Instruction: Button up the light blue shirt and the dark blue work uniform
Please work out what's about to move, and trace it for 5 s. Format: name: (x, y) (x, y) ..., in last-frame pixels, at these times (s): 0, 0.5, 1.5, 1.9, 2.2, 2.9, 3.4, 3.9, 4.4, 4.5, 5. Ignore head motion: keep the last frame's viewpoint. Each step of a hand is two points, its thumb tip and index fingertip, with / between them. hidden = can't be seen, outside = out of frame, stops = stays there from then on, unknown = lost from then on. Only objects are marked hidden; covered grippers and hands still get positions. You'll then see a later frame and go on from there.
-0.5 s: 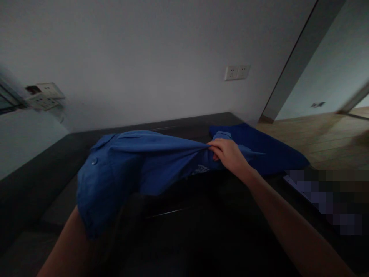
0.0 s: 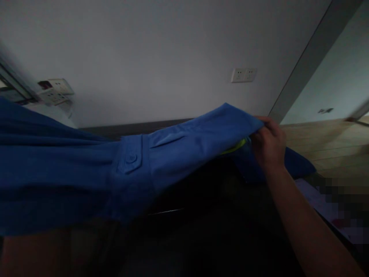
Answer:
light blue shirt with neon stripe: (144, 165) (172, 204) (175, 208) (169, 203) (172, 203) (174, 211) (185, 216) (179, 208) (179, 205) (178, 205) (171, 214)
right hand: (254, 126)/(246, 121) (219, 169)/(227, 176) (201, 195)/(203, 190) (186, 214)/(179, 205) (194, 206)/(182, 199) (253, 242)/(257, 259) (202, 186)/(198, 173) (199, 171)/(204, 162) (202, 168)/(205, 162) (203, 167)/(204, 159) (213, 165)/(212, 166)

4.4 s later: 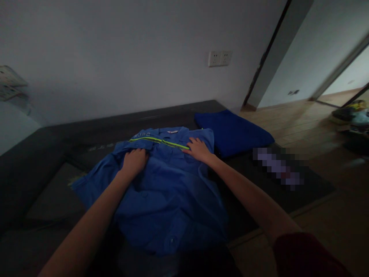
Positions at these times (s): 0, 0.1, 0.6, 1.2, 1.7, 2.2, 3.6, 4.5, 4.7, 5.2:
light blue shirt with neon stripe: (164, 185) (164, 185) (157, 193) (151, 195) (155, 194) (154, 196) (152, 196) (154, 192) stops
left hand: (149, 154)/(147, 155) (156, 158)/(153, 157) (153, 179)/(152, 161) (158, 161)/(158, 154) (167, 153)/(166, 145) (168, 149)/(168, 145) (171, 156)/(172, 156) (172, 152)/(170, 154) stops
right hand: (182, 150)/(186, 146) (184, 150)/(185, 143) (193, 147)/(193, 148) (184, 140)/(183, 138) (173, 147)/(175, 144) (176, 146)/(174, 142) (178, 153)/(177, 153) (177, 153)/(176, 152) stops

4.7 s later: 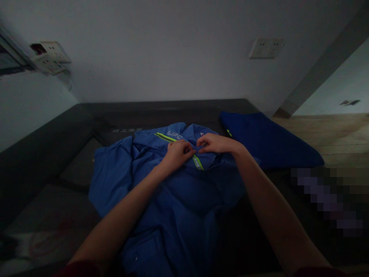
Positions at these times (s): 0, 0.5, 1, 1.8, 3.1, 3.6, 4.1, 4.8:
left hand: (194, 152)/(192, 153) (195, 150)/(191, 154) (194, 148)/(191, 153) (192, 149)/(191, 153) (191, 147)/(190, 150) (192, 143)/(190, 136) (184, 147)/(183, 142) (179, 155)/(178, 151)
right hand: (199, 153)/(198, 153) (198, 152)/(197, 152) (197, 151)/(194, 151) (198, 149)/(198, 150) (195, 144)/(192, 143) (197, 139)/(194, 138) (215, 126)/(211, 125) (224, 138)/(217, 135)

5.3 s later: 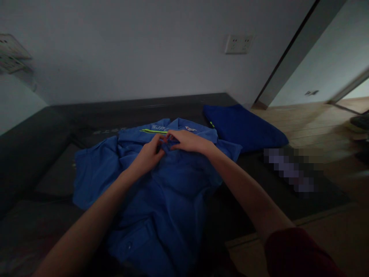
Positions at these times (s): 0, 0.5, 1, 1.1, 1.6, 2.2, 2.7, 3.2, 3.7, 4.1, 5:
left hand: (163, 150)/(168, 142) (163, 150)/(167, 151) (167, 150)/(166, 151) (167, 148)/(165, 149) (165, 146)/(163, 149) (166, 146)/(163, 150) (166, 146)/(163, 151) (166, 147)/(163, 150) (167, 147)/(162, 152) (167, 146)/(162, 152) (164, 144)/(163, 148)
right hand: (172, 149)/(166, 142) (171, 152)/(174, 148) (173, 150)/(175, 152) (171, 149)/(173, 150) (170, 147)/(171, 148) (170, 147)/(169, 146) (170, 148)/(169, 148) (170, 148)/(168, 148) (170, 148)/(167, 147) (170, 147)/(169, 147) (169, 143)/(166, 142)

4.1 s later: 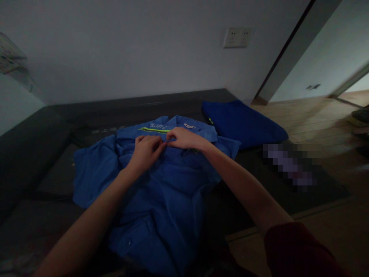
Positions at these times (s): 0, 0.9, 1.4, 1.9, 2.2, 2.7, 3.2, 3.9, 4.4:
left hand: (165, 144)/(161, 150) (162, 142)/(162, 146) (161, 143)/(162, 145) (162, 140)/(161, 136) (164, 144)/(159, 142) (159, 143)/(156, 140) (158, 141)/(154, 140) (170, 154)/(170, 153) (163, 154)/(167, 152)
right hand: (168, 144)/(167, 145) (167, 141)/(164, 140) (166, 140)/(164, 140) (164, 138)/(163, 135) (167, 132)/(168, 131) (184, 111)/(186, 113) (190, 121)/(188, 121) (178, 155)/(173, 150) (170, 152)/(176, 151)

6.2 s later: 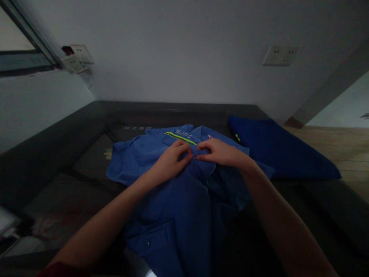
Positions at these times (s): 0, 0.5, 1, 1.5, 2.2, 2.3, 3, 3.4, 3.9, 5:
left hand: (192, 156)/(192, 159) (190, 157)/(190, 160) (193, 156)/(192, 155) (193, 158)/(193, 154) (192, 155)/(190, 148) (192, 156)/(189, 153) (185, 164)/(183, 161) (187, 157)/(189, 155) (187, 156)/(192, 155) (190, 158)/(190, 158)
right hand: (197, 158)/(198, 159) (198, 157)/(199, 160) (197, 154)/(197, 155) (197, 156)/(197, 158) (201, 150)/(204, 153) (206, 147)/(207, 148) (222, 142)/(223, 143) (207, 147)/(203, 145) (194, 162)/(192, 157) (194, 158)/(193, 158)

